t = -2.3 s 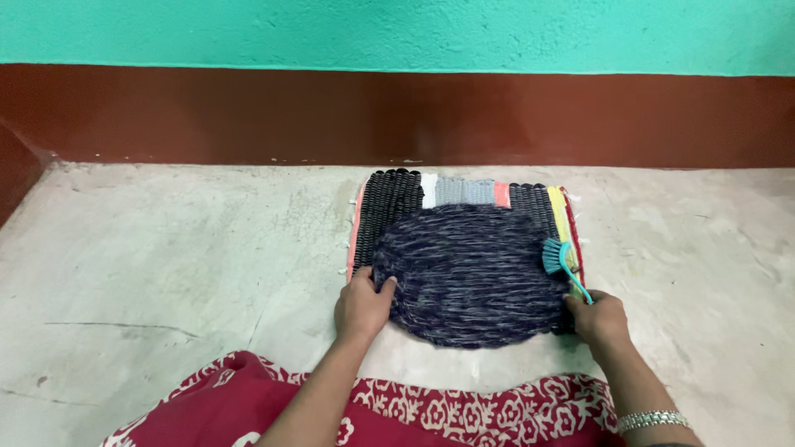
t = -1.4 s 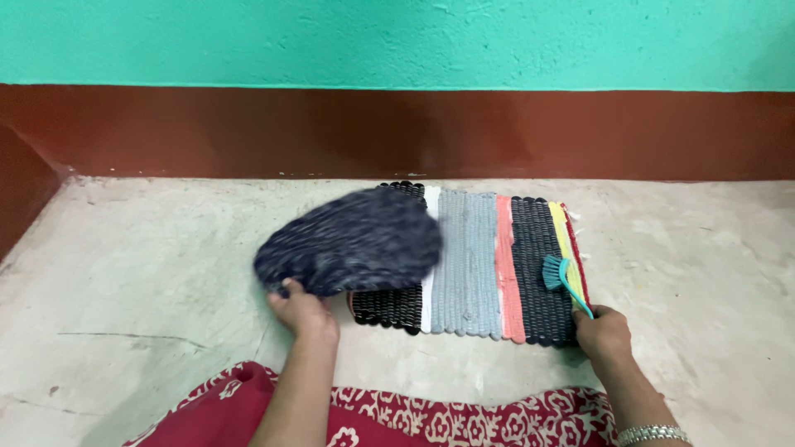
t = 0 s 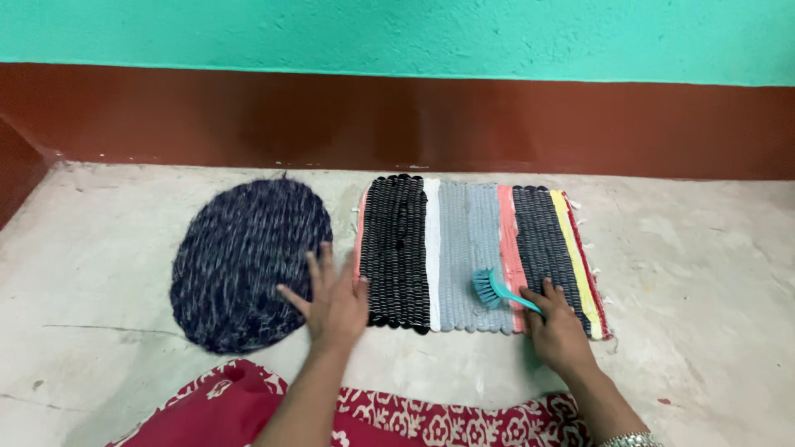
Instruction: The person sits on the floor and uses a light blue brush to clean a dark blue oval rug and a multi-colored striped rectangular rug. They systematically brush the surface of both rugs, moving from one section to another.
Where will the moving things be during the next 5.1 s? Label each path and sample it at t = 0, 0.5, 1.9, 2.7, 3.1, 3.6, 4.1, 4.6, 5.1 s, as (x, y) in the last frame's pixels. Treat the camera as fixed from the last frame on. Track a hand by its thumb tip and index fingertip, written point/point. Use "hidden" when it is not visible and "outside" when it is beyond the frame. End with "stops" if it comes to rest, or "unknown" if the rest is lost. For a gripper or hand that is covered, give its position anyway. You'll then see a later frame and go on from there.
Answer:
light blue scrub brush: (504, 293) (518, 273) (417, 291) (400, 315) (412, 288) (429, 288) (407, 285) (400, 291) (437, 311)
left hand: (361, 279)/(350, 251) (371, 317)/(363, 279) (356, 313)/(355, 275) (355, 320)/(351, 279) stops
right hand: (528, 313)/(523, 289) (540, 298)/(534, 297) (428, 321)/(431, 302) (426, 329)/(417, 313) (440, 303)/(428, 285) (451, 304)/(439, 282) (435, 308)/(421, 284) (426, 305)/(417, 288) (460, 318)/(455, 309)

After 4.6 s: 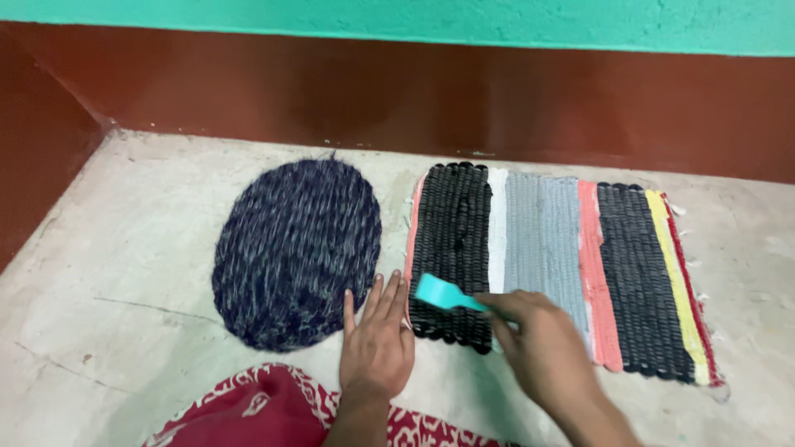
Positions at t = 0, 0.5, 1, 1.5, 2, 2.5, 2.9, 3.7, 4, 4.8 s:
light blue scrub brush: (460, 299) (499, 324) (453, 312) (488, 299) (521, 310) (492, 315) (460, 305) (442, 306) (528, 312) (567, 310)
left hand: (403, 327)/(402, 280) (399, 324)/(399, 276) (400, 322)/(400, 277) (404, 320)/(404, 276) (421, 327)/(406, 276) (424, 334)/(403, 273) stops
right hand: (490, 320)/(479, 297) (528, 336)/(522, 323) (484, 329)/(478, 313) (519, 317)/(510, 298) (545, 323)/(542, 306) (520, 331)/(515, 319) (490, 320)/(481, 300) (482, 320)/(470, 300) (555, 321)/(552, 312) (605, 326)/(594, 310)

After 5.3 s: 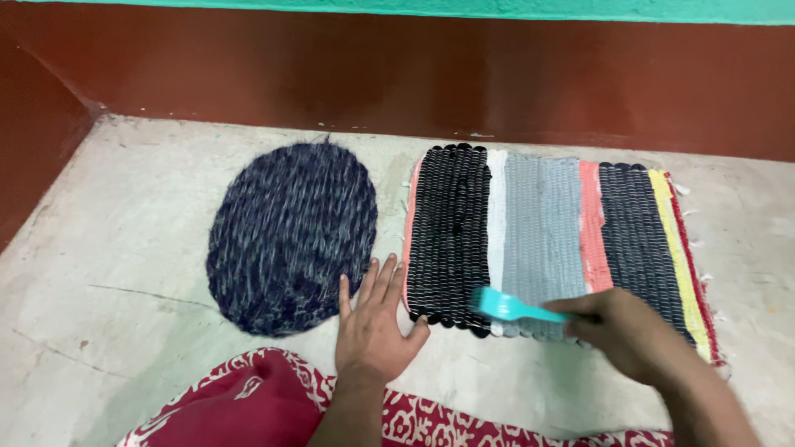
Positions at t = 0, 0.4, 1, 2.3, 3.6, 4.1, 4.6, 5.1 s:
light blue scrub brush: (519, 310) (497, 293) (587, 298) (599, 312) (632, 314) (679, 336) (663, 339) (625, 315)
right hand: (563, 326)/(549, 313) (548, 315)/(531, 297) (634, 313)/(624, 301) (640, 326)/(633, 315) (633, 331)/(615, 342) (687, 357)/(683, 368) (681, 356)/(668, 374) (646, 335)/(622, 351)

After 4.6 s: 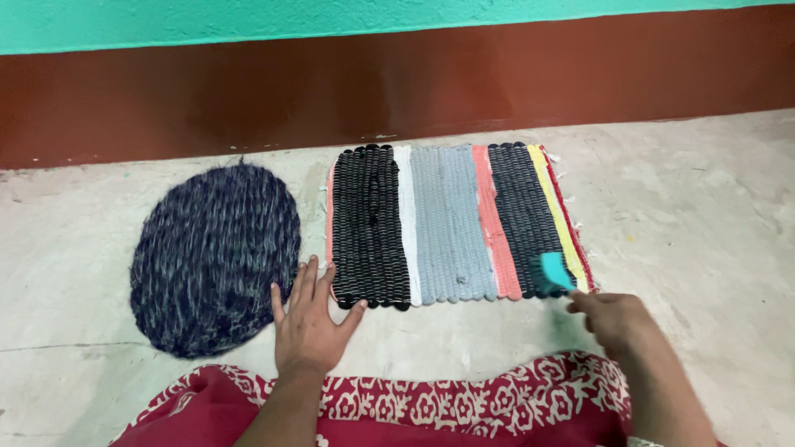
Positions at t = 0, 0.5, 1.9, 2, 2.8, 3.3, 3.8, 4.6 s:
light blue scrub brush: (563, 283) (528, 268) (507, 244) (461, 250) (481, 245) (611, 237) (519, 238) (523, 234)
right hand: (576, 294)/(571, 312) (545, 281)/(531, 300) (506, 258)/(499, 270) (471, 268)/(460, 275) (500, 260)/(487, 265) (598, 250)/(594, 267) (527, 251)/(521, 265) (527, 247)/(526, 258)

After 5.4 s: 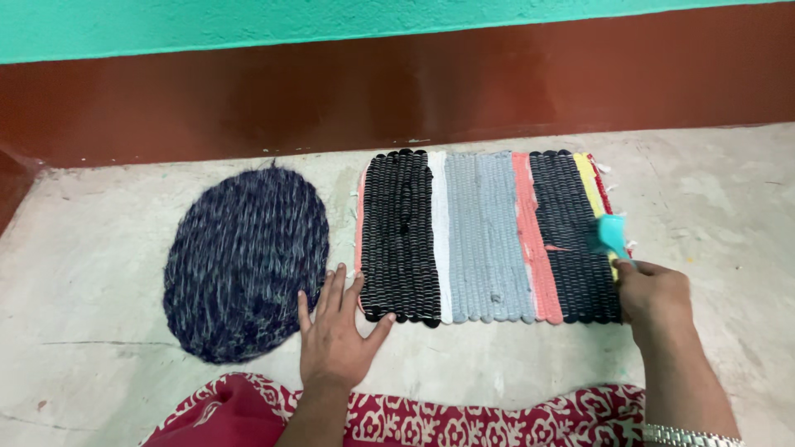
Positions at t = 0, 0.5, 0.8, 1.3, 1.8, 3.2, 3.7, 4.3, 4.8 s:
light blue scrub brush: (617, 246) (456, 253) (536, 259) (445, 275) (552, 236) (422, 273) (421, 317) (400, 317) (387, 293)
left hand: (393, 317)/(359, 270) (392, 316)/(359, 271) (390, 315)/(356, 272) (391, 315)/(356, 267) (394, 320)/(356, 267) (397, 322)/(351, 265) (395, 324)/(351, 266) (398, 333)/(352, 268) (398, 322)/(352, 267)
right hand: (622, 262)/(620, 271) (477, 279)/(467, 281) (549, 281)/(550, 289) (463, 298)/(464, 305) (554, 261)/(572, 250) (456, 281)/(447, 273) (450, 313)/(438, 306) (426, 311)/(416, 303) (410, 306)/(400, 293)

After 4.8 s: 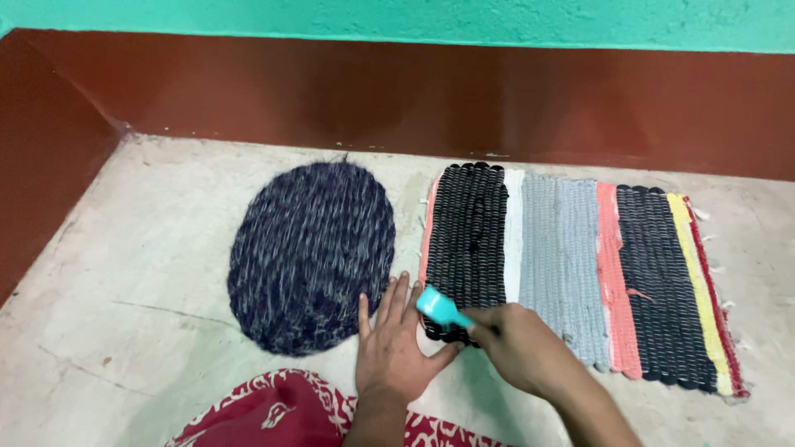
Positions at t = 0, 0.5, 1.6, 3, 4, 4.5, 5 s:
light blue scrub brush: (451, 314) (478, 286) (496, 282) (446, 278) (505, 298) (424, 324) (441, 334)
left hand: (460, 348)/(416, 280) (460, 347)/(417, 278) (459, 348)/(416, 279) (433, 357)/(424, 283) (457, 344)/(410, 279) (429, 339)/(424, 288) (435, 328)/(428, 279)
right hand: (475, 334)/(464, 316) (496, 310)/(492, 290) (484, 304)/(489, 286) (443, 296)/(447, 275) (498, 314)/(509, 298) (433, 352)/(436, 324) (436, 357)/(441, 334)

